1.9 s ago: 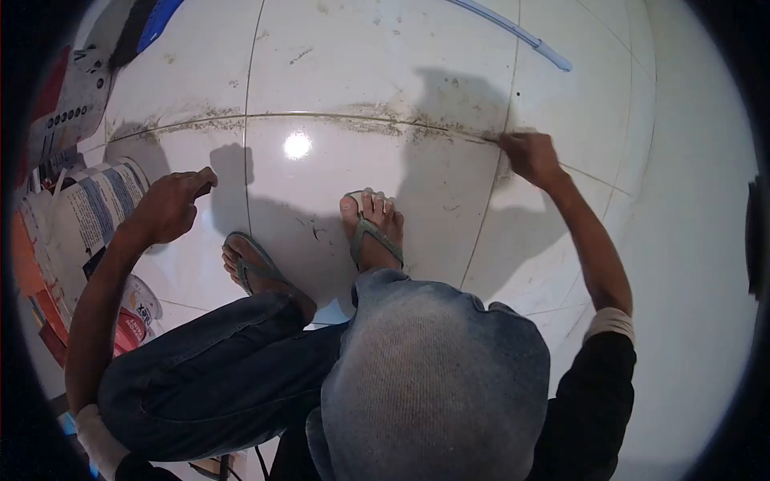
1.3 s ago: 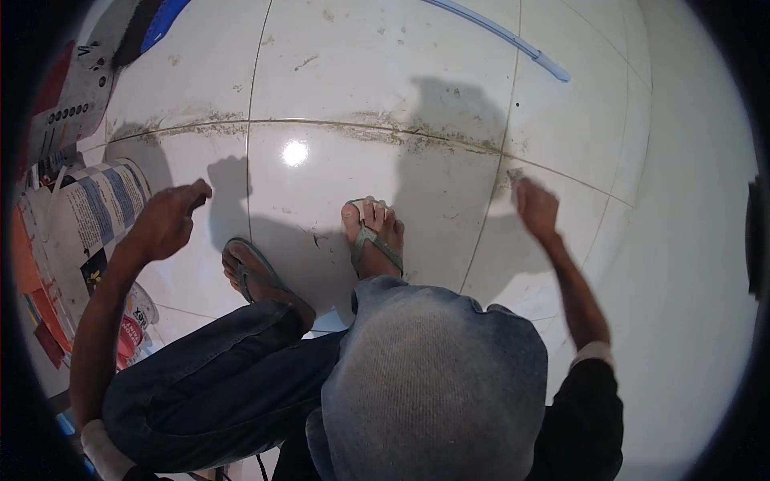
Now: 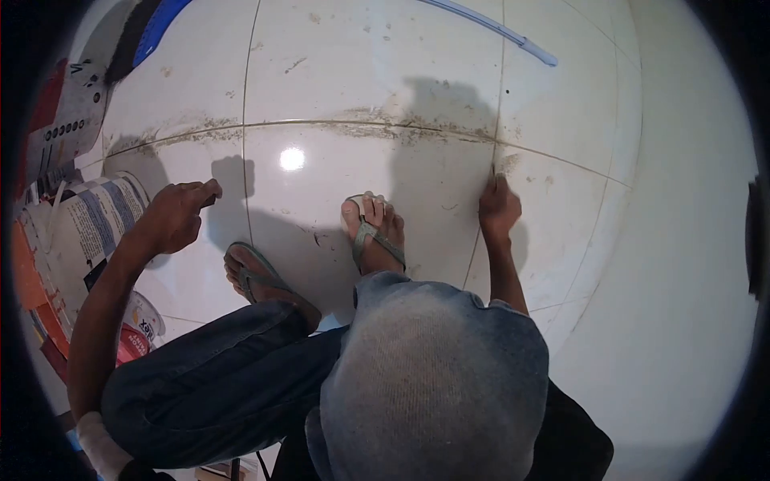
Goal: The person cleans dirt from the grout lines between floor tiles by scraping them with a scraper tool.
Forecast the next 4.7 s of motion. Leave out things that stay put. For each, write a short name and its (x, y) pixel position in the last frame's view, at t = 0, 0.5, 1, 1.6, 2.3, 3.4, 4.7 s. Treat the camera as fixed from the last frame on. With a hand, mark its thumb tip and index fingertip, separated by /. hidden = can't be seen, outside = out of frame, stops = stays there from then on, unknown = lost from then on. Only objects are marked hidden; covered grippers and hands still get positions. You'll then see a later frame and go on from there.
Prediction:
long thin metal nail: (494, 171) (490, 181) (491, 188) (489, 193) (489, 193) (493, 178) (204, 166)
flat dark scraper bar: (209, 196) (203, 190) (216, 184) (206, 186) (202, 186) (203, 191) (161, 149)
left hand: (190, 210)/(212, 190) (182, 212)/(203, 192) (195, 201)/(222, 181) (186, 201)/(210, 179) (186, 204)/(209, 178) (181, 209)/(205, 187) (179, 134)/(192, 160)
right hand: (494, 181)/(495, 186) (487, 191)/(490, 196) (490, 198)/(492, 202) (486, 201)/(491, 203) (487, 200)/(490, 203) (492, 187)/(495, 189) (212, 126)/(210, 126)

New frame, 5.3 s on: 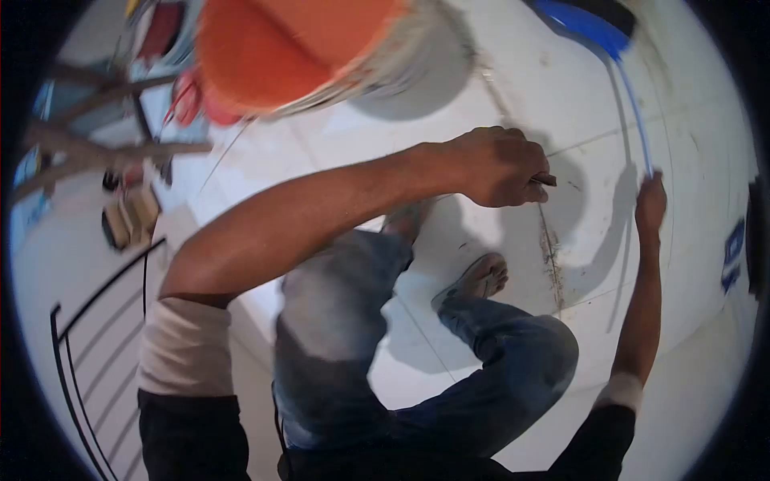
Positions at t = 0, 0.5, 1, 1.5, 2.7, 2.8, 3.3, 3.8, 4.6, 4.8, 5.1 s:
blue broom with black bristles: (634, 106) (450, 426) (421, 349) (224, 391) (229, 304) (256, 282) (387, 351) (341, 345) (366, 211) (348, 206) (348, 206)
long thin metal nail: hidden hidden hidden hidden hidden hidden hidden hidden (233, 263) (226, 244) (220, 223)
flat dark scraper bar: (544, 179) (322, 431) (332, 459) (305, 438) (300, 434) (299, 433) (298, 430) (270, 428) (233, 267) (221, 228) (206, 195)
left hand: (540, 200)/(529, 183) (327, 430)/(327, 436) (332, 455)/(337, 459) (304, 438)/(312, 441) (300, 433)/(308, 438) (299, 433)/(306, 436) (299, 427)/(309, 429) (271, 424)/(279, 426) (235, 268)/(237, 268) (224, 230)/(225, 230) (210, 196)/(210, 194)
right hand: (647, 176)/(650, 172) outside (460, 389)/(463, 375) (250, 409)/(255, 394) (234, 311)/(238, 313) (263, 315)/(270, 308) (388, 437)/(397, 414) (338, 417)/(346, 401) (359, 284)/(362, 281) (331, 263)/(325, 256) (286, 231)/(286, 225)

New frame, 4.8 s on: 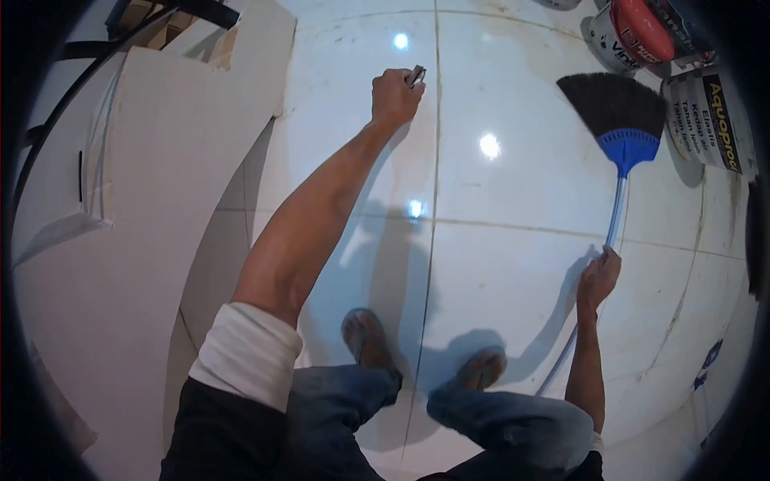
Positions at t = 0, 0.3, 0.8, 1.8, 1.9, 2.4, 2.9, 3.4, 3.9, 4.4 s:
long thin metal nail: (414, 108) (423, 67) (436, 13) (436, 139) (436, 158) (423, 268) (444, 247) (445, 222) (567, 232) (569, 233)
flat dark scraper bar: (415, 76) (426, 16) (431, 19) (439, 150) (438, 173) (414, 284) (397, 260) (376, 245) (379, 245) hidden
left hand: (424, 83)/(414, 86) (434, 23)/(428, 22) (437, 24)/(429, 24) (436, 155)/(434, 150) (435, 176)/(433, 170) (421, 284)/(419, 273) (400, 266)/(405, 253) (376, 239)/(383, 218) (380, 243)/(383, 222) (423, 249)/(430, 229)
right hand: (597, 258)/(605, 245) (565, 178)/(571, 171) (567, 179)/(571, 171) (563, 183)/(572, 174) (558, 187)/(568, 177) (496, 275)/(490, 271) (445, 251)/(445, 252) (446, 225)/(452, 219) (568, 235)/(576, 232) (570, 237)/(577, 238)

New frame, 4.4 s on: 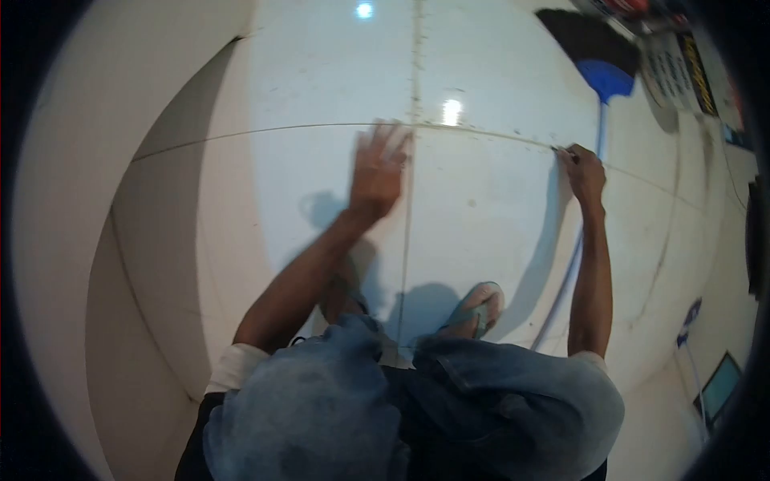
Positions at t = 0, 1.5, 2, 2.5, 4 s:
long thin metal nail: (559, 149) (523, 70) outside outside outside
left hand: (402, 158)/(410, 134) (358, 38)/(350, 39) (356, 24)/(343, 10) (359, 30)/(348, 20) (359, 30)/(349, 20)
right hand: (562, 152)/(568, 155) (536, 67)/(536, 66) outside outside outside

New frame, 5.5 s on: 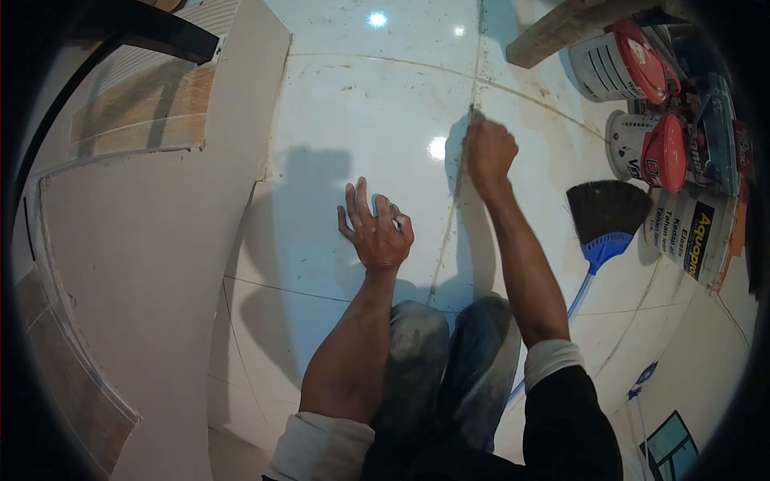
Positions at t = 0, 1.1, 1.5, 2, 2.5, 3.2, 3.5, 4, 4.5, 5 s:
blue broom with black bristles: (584, 291) (584, 291) (584, 291) (581, 295) (587, 306) (542, 182) (607, 322) (443, 418) (558, 478) (505, 456)
long thin metal nail: (473, 111) (555, 109) (619, 155) (531, 283) (531, 283) (538, 273) (498, 332) (466, 412) outside outside
flat dark scraper bar: (398, 221) (397, 221) (398, 222) (399, 220) (444, 256) hidden hidden hidden hidden hidden
left hand: (392, 216)/(382, 196) (394, 215)/(385, 202) (393, 216)/(384, 199) (394, 215)/(382, 198) (454, 257)/(447, 251) (529, 299)/(525, 292) (489, 338)/(490, 333) outside outside outside
right hand: (475, 128)/(476, 127) (561, 113)/(562, 110) (613, 154)/(618, 154) (572, 321)/(585, 326) (568, 359)/(574, 353) (575, 265)/(575, 241) (625, 383)/(627, 366) (475, 462)/(455, 461) outside (507, 479)/(503, 473)

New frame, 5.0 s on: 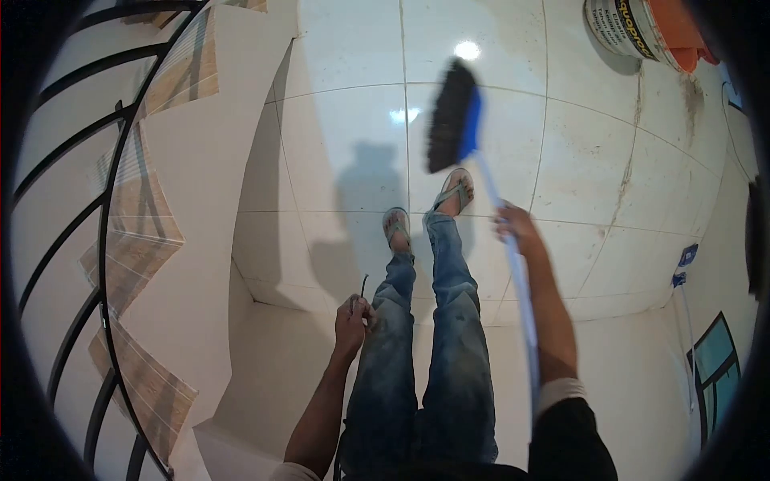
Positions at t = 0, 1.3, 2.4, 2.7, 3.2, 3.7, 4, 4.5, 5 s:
blue broom with black bristles: (491, 186) (433, 192) (515, 142) (509, 139) stops
long thin metal nail: (363, 287) (346, 295) (382, 157) (383, 159) (383, 159) (383, 159) (383, 159) hidden hidden
flat dark scraper bar: hidden (337, 308) (378, 170) (389, 136) (420, 81) (405, 65) (405, 37) outside (393, 3)
left hand: (362, 298)/(367, 309) (347, 308)/(349, 305) (375, 160)/(369, 159) (389, 128)/(396, 128) (369, 65)/(354, 53) (368, 42)/(351, 32) stops
right hand: (497, 209)/(493, 204) (433, 215)/(440, 199) (506, 178)/(512, 183) (422, 148)/(425, 140) (413, 73)/(422, 76) (402, 64)/(408, 73) (402, 37)/(408, 42) outside (391, 17)/outside

